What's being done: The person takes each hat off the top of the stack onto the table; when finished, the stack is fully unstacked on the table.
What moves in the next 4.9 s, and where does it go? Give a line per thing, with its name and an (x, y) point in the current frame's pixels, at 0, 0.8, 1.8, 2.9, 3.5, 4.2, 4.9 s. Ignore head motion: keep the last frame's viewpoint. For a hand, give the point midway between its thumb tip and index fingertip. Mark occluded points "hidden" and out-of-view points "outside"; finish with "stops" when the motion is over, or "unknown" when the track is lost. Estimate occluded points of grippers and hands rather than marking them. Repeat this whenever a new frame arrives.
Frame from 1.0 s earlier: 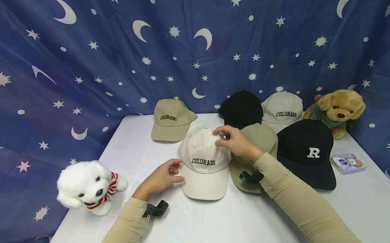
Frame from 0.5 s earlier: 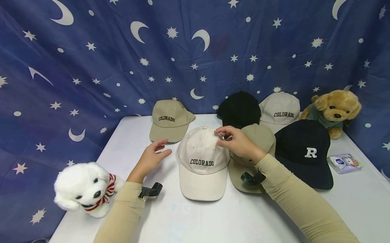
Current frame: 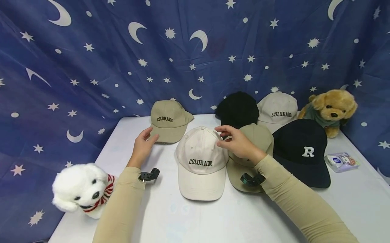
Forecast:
khaki COLORADO baseball cap: (168, 122) (168, 122) (171, 120) (175, 121) (182, 122) (189, 121) (193, 119)
left hand: (154, 131) (150, 127) (156, 128) (162, 131) (169, 131) (174, 132) (179, 132)

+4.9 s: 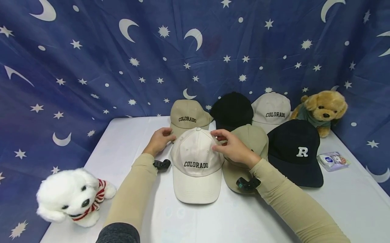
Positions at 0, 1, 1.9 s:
khaki COLORADO baseball cap: (188, 120) (192, 119) (196, 118)

